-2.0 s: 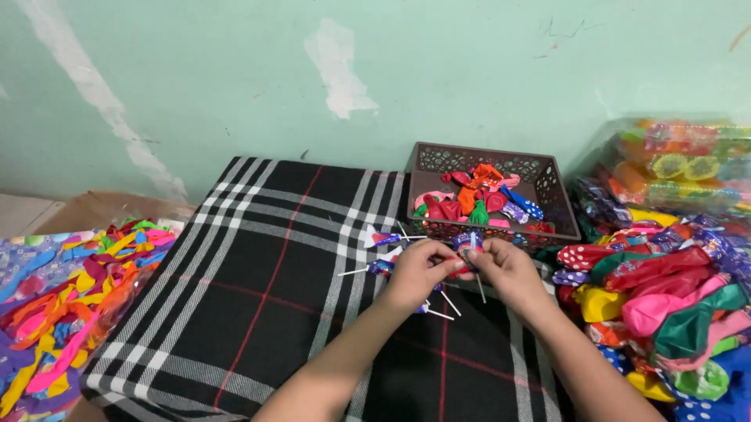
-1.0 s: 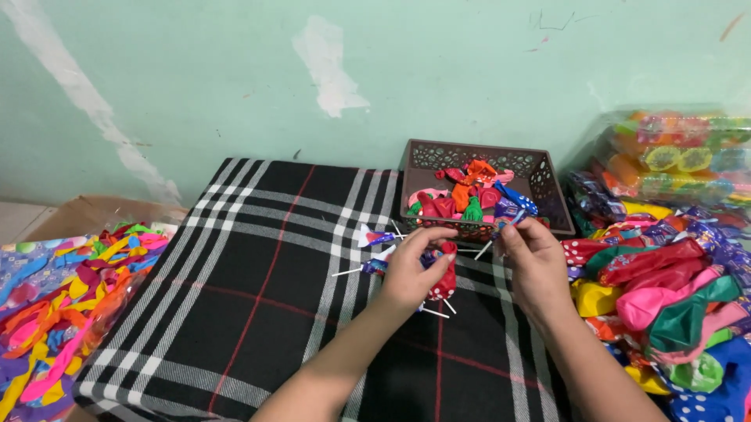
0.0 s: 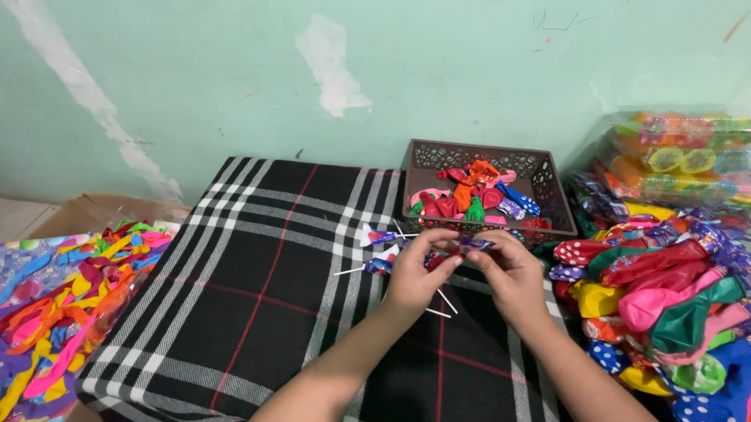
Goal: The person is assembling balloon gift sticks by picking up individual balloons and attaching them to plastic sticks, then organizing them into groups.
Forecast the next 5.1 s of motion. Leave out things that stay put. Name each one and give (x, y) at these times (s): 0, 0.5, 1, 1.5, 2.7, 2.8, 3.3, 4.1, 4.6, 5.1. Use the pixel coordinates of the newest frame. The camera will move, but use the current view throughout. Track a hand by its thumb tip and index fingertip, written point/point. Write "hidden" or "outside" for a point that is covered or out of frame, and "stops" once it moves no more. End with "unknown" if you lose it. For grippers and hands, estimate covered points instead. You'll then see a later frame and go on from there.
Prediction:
purple-wrapped lollipop: (474, 244) (462, 235) (461, 234) (465, 240) (461, 250) (465, 246) (472, 244) (489, 241) (565, 232) (730, 252)
red polka-dot balloon: (439, 261) (443, 281) (448, 289) (457, 293) (446, 300) (450, 298) (448, 294) (461, 264) (513, 246) (665, 272)
left hand: (461, 257)/(456, 232) (452, 253)/(439, 225) (453, 250)/(441, 233) (462, 263)/(450, 236) (450, 254)/(450, 253) (446, 250)/(455, 254) (461, 268)/(455, 272) (463, 268)/(461, 268) (457, 266)/(464, 256) (414, 232)/(424, 224)
right hand: (469, 253)/(474, 248) (463, 255)/(470, 241) (457, 258)/(458, 251) (478, 251)/(481, 250) (469, 260)/(474, 266) (477, 253)/(480, 258) (461, 265)/(481, 215) (476, 245)/(478, 252) (541, 232)/(572, 192) (690, 259)/(729, 233)

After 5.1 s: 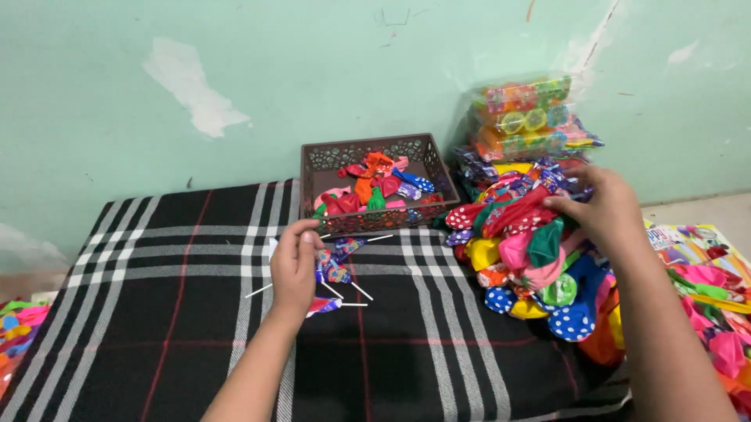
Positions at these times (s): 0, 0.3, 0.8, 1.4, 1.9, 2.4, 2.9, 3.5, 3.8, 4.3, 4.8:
purple-wrapped lollipop: (566, 190) (541, 184) hidden hidden hidden hidden hidden hidden hidden hidden hidden
red polka-dot balloon: (526, 218) (518, 232) stops
purple-wrapped lollipop: (349, 245) (349, 245) (347, 244) (349, 231) (348, 233) (342, 231) (341, 231) (388, 159) (396, 161) (358, 234) (366, 234)
blue polka-dot balloon: (415, 182) (415, 182) (415, 182) (415, 182) (415, 182) (415, 182) (415, 182) (390, 206) (377, 219) (352, 243) (360, 251)
left hand: (308, 235)/(319, 225) (260, 227)/(259, 215) (302, 232)/(308, 220) (343, 240)/(343, 233) (342, 243)/(338, 236) (340, 240)/(341, 235) (346, 244)/(340, 243) (323, 243)/(329, 227) (320, 242)/(328, 227) (353, 249)/(344, 225) (356, 254)/(355, 245)
right hand: (540, 202)/(564, 175) (527, 177)/(540, 167) (361, 248)/(362, 239) (350, 248)/(348, 232) (356, 248)/(359, 240) (354, 238)/(355, 243) (351, 237)/(351, 235) (393, 167)/(397, 167) (394, 166)/(401, 170) (364, 241)/(366, 248) (365, 241)/(368, 244)

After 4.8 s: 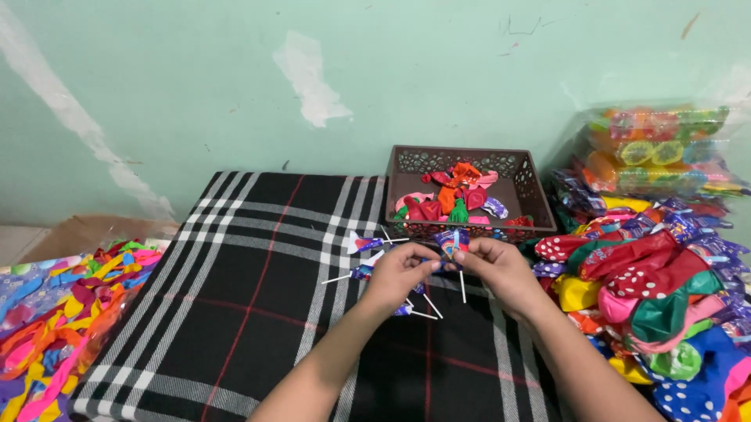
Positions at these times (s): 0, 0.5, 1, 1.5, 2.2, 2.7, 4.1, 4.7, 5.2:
purple-wrapped lollipop: (454, 245) (461, 238) (498, 235) (469, 248) (444, 243) (440, 241) (453, 244) (442, 257) (456, 249)
blue polka-dot balloon: (438, 260) (432, 256) (452, 284) (441, 289) (428, 292) (430, 299) (441, 299) (430, 310) (440, 303)
left hand: (438, 263)/(438, 253) (425, 260)/(421, 243) (441, 270)/(439, 243) (451, 275)/(442, 244) (445, 266)/(426, 238) (448, 266)/(432, 239) (447, 267)/(446, 261) (433, 264)/(431, 262) (451, 267)/(455, 278)
right hand: (452, 252)/(454, 256) (455, 247)/(455, 253) (490, 245)/(491, 245) (458, 260)/(464, 259) (452, 261)/(456, 254) (444, 265)/(447, 261) (463, 254)/(466, 258) (453, 272)/(457, 279) (471, 251)/(475, 257)

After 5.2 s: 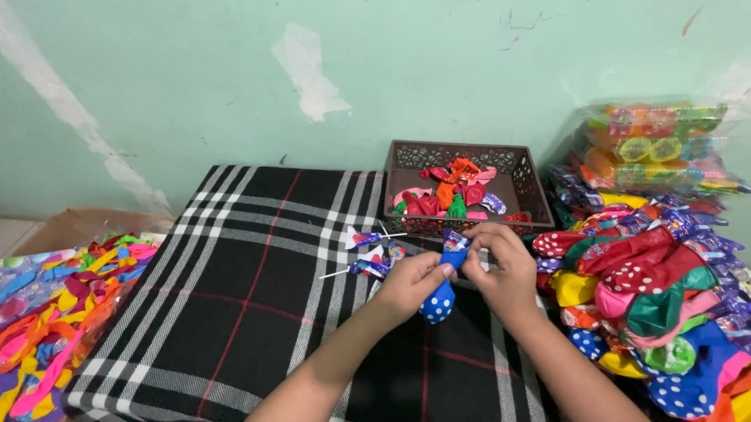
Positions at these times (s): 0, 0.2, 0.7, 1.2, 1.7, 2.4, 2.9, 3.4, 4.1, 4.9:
purple-wrapped lollipop: (455, 244) (449, 244) (486, 234) (669, 198) hidden hidden hidden hidden hidden hidden
blue polka-dot balloon: (439, 298) (434, 291) (460, 267) (616, 248) stops
purple-wrapped lollipop: (365, 238) (365, 238) (365, 238) (365, 238) (363, 240) (361, 242) (425, 240) stops
left hand: (450, 262)/(454, 274) (444, 262)/(442, 265) (462, 280)/(448, 289) (423, 250)/(432, 239) (353, 219)/(365, 211) (314, 210)/(320, 201) (433, 249)/(429, 237) (423, 247)/(420, 244) (423, 250)/(426, 240) (431, 253)/(425, 248)
right hand: (471, 246)/(474, 252) (456, 251)/(461, 226) (476, 233)/(474, 238) (652, 197)/(667, 188) (496, 193)/(493, 190) (376, 248)/(374, 246) (433, 260)/(431, 238) (437, 253)/(438, 244) stops

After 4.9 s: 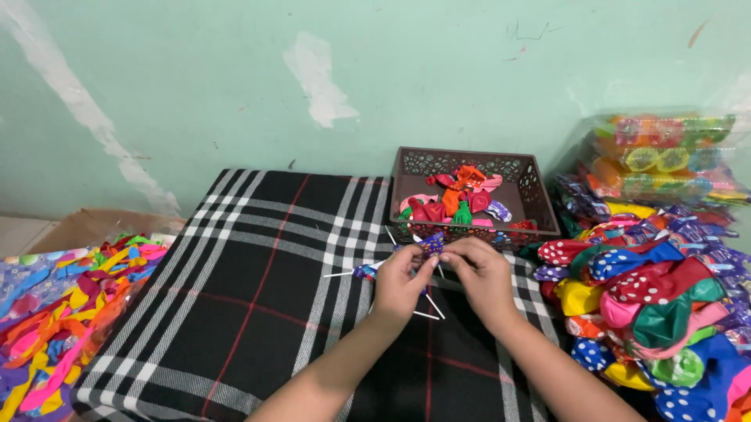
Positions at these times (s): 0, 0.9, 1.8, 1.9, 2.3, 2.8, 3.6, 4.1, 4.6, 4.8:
purple-wrapped lollipop: (432, 245) (449, 193) (451, 236) (462, 233) (449, 243) (486, 221) (477, 230) (486, 245) (458, 257) (462, 249)
plain red balloon: hidden hidden (461, 268) (468, 262) (455, 275) (484, 247) (421, 264) (442, 278) (443, 282) (439, 289)
left hand: (435, 259)/(430, 254) (405, 243)/(415, 228) (448, 265)/(447, 250) (441, 265)/(443, 253) (457, 271)/(452, 240) (421, 248)/(424, 237) (427, 248)/(424, 224) (446, 268)/(446, 239) (442, 270)/(442, 236) (449, 270)/(443, 235)
right hand: (439, 254)/(441, 252) (461, 206)/(464, 200) (459, 254)/(456, 249) (470, 248)/(469, 243) (452, 257)/(450, 251) (483, 232)/(485, 227) (474, 241)/(472, 237) (470, 249)/(476, 240) (446, 260)/(457, 268) (450, 255)/(459, 266)

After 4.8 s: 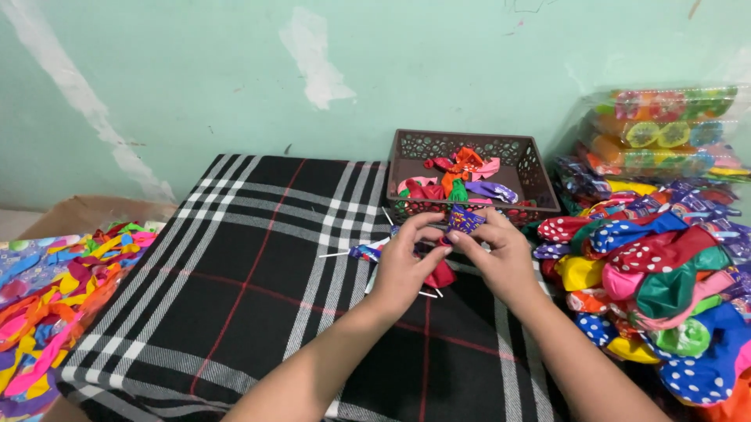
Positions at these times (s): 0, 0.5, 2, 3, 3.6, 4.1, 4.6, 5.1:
purple-wrapped lollipop: (464, 222) (441, 210) (451, 227) (690, 207) hidden hidden hidden hidden
plain red balloon: (439, 271) (432, 269) (438, 279) (624, 244) stops
purple-wrapped lollipop: hidden hidden hidden (416, 262) (416, 262) (433, 235) (438, 218) (441, 177)
left hand: (450, 251)/(443, 215) (438, 235)/(424, 202) (438, 235)/(441, 229) (411, 221)/(419, 211) (346, 197)/(351, 186) (409, 217)/(406, 203) (419, 222)/(424, 215) (390, 211)/(403, 204)
right hand: (451, 236)/(460, 247) (451, 235)/(448, 228) (460, 236)/(461, 241) (661, 217)/(694, 207) (456, 208)/(453, 204) (435, 249)/(445, 238) (435, 230)/(438, 229) (441, 191)/(446, 189)

